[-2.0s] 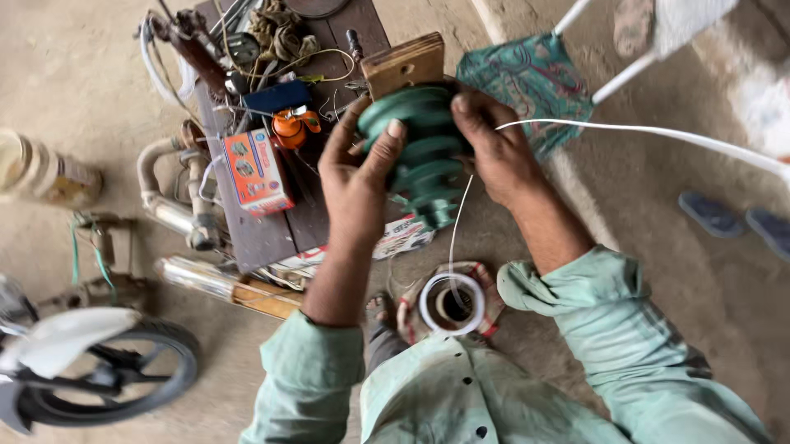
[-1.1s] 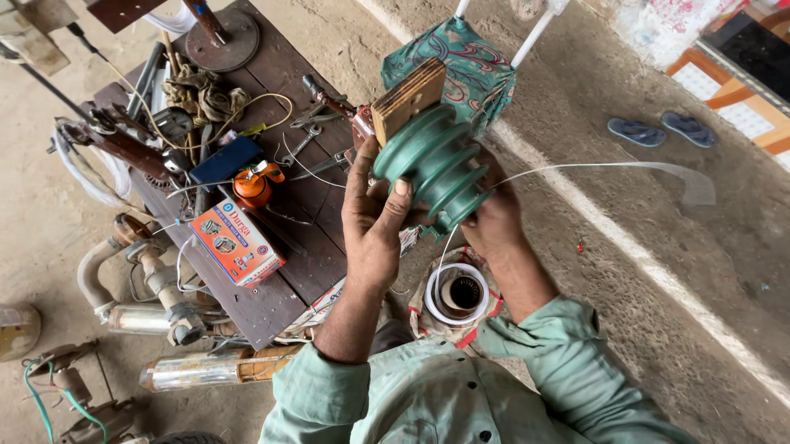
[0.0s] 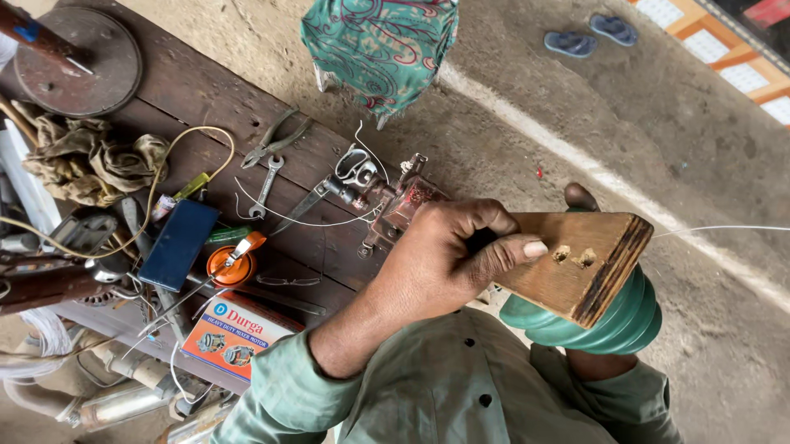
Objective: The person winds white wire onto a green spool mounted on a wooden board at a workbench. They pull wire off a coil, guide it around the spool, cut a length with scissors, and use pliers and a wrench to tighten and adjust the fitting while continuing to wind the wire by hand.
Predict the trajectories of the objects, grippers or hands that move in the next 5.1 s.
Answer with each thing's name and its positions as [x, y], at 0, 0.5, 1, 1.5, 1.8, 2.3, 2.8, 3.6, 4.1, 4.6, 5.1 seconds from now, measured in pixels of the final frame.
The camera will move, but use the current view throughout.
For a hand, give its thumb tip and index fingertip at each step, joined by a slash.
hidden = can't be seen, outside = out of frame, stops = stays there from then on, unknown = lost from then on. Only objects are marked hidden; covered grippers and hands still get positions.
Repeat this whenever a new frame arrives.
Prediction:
green stepped spool on wooden board: [583, 284] [578, 283] [572, 285] [575, 286] [573, 282] [573, 278] [579, 280] [597, 301] [567, 272] [576, 269] [575, 286]
steel wrench: [265, 187] [265, 187] [273, 171] [268, 162] [232, 215] [489, 312] [470, 296] [496, 289] [501, 321] [471, 304] [300, 256]
white wire: [704, 228] [701, 231] [680, 225] [687, 224] [688, 214] [686, 206] [688, 196] [697, 192] [672, 189] [680, 178] [601, 199]
left hand: [533, 254]/[512, 254] [436, 290]/[434, 248] [276, 184]/[268, 170] [281, 173]/[267, 172] [255, 200]/[245, 194] [517, 293]/[510, 269] [479, 313]/[468, 289] [513, 270]/[511, 248] [519, 315]/[509, 282] [468, 296]/[467, 278] [296, 232]/[299, 242]
right hand: [609, 272]/[588, 197] [625, 279]/[640, 210] [566, 256]/[596, 206] [506, 243]/[509, 218] [479, 255]/[467, 232] [491, 245]/[511, 213] [499, 245]/[503, 222] [505, 213]/[543, 208] [532, 207]/[504, 210] [515, 198]/[510, 209] [583, 211]/[587, 173]

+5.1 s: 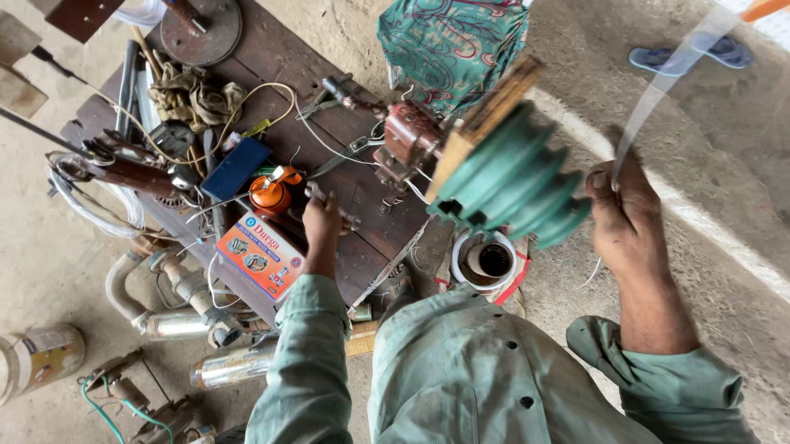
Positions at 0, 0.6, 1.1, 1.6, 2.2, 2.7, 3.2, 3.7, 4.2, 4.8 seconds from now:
green stepped spool on wooden board: [504, 170] [504, 170] [504, 170] [508, 179] [509, 164] [502, 165] [492, 150] [501, 167] [501, 167] [492, 156]
steel wrench: [331, 207] [327, 201] [321, 194] [321, 194] [321, 194] hidden hidden hidden hidden hidden
white wire: [617, 173] [560, 222] [494, 223] [515, 200] [492, 209] [491, 172] [503, 163] [486, 185] [501, 175] [501, 176]
left hand: [334, 189]/[335, 201] [342, 174]/[347, 186] [403, 266]/[422, 257] [423, 193]/[435, 186] [425, 127]/[437, 126] [470, 25]/[491, 38] [472, 8]/[491, 21] [474, 33]/[492, 49] [477, 35]/[496, 51] [476, 30]/[494, 44]
right hand: [593, 181]/[607, 146] [613, 242]/[608, 212] [526, 215]/[536, 186] [559, 134]/[560, 133] [513, 174]/[512, 178] [459, 218]/[467, 203] [459, 224]/[471, 235] [454, 231]/[461, 235] [579, 122]/[604, 135] [478, 226]/[507, 222]

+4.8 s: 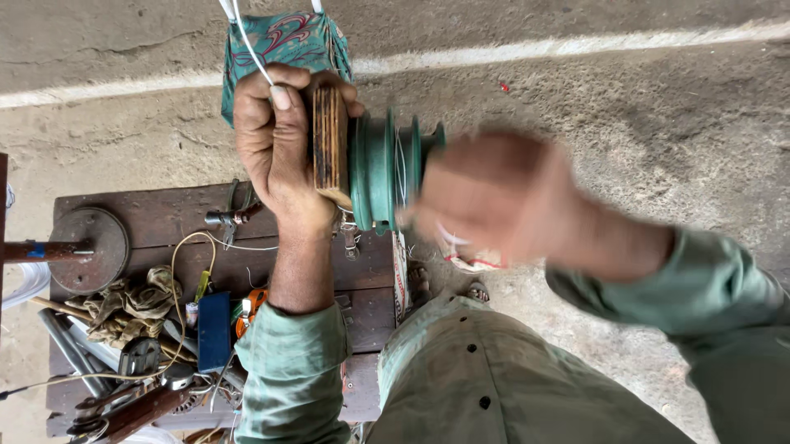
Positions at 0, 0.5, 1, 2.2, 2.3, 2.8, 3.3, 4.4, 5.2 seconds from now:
right hand: [422, 217]/[439, 195] [407, 257]/[423, 260] [414, 112]/[431, 129] [420, 263]/[430, 263] [421, 235]/[429, 233] [414, 286]/[419, 275] [422, 90]/[438, 93] [406, 250]/[414, 253] [405, 258]/[413, 259]

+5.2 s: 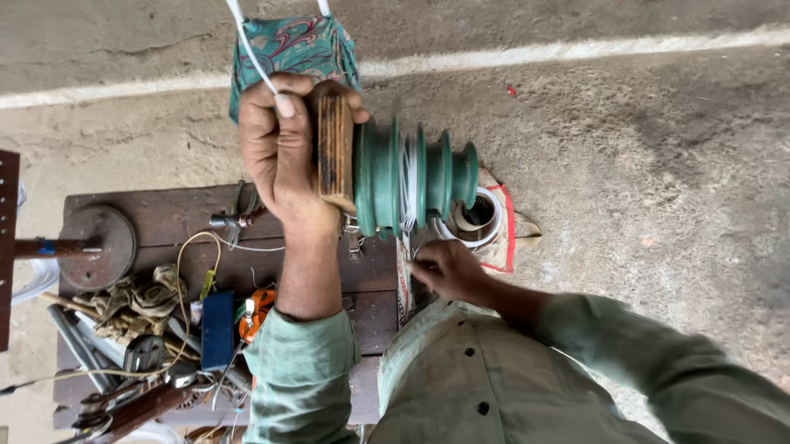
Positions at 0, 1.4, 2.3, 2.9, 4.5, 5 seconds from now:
right hand: [409, 261]/[417, 262] [419, 223]/[424, 219] [416, 271]/[418, 266] [421, 229]/[429, 221] [419, 193]/[423, 169] [417, 111]/[440, 94]

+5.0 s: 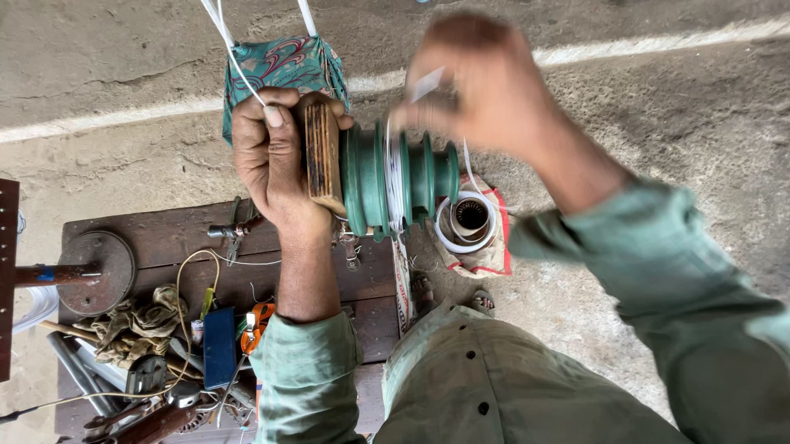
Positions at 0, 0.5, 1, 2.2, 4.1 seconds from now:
right hand: [403, 119]/[424, 102] [419, 294]/[425, 283] [415, 181]/[426, 179] [421, 200]/[446, 176] [407, 198]/[410, 188]

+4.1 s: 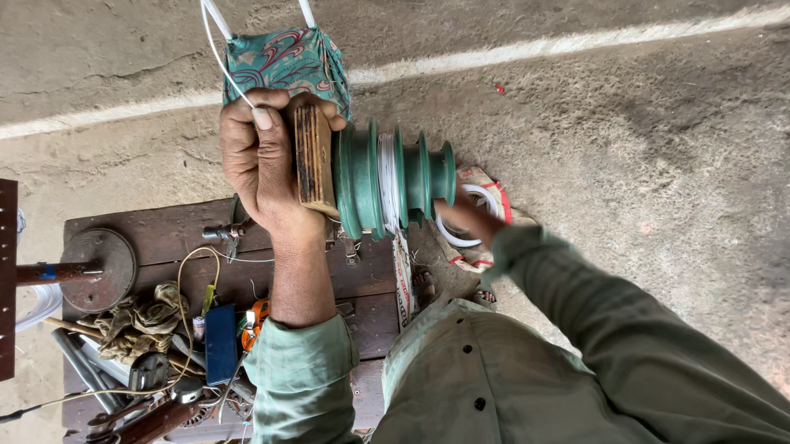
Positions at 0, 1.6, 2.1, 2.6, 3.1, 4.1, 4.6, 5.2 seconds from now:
right hand: [408, 193]/[411, 183] [412, 187]/[408, 175] [401, 136]/[442, 95] [398, 250]/[406, 252] [396, 119]/[434, 92] [407, 165]/[450, 136] [412, 210]/[415, 213] [395, 61]/[431, 51]

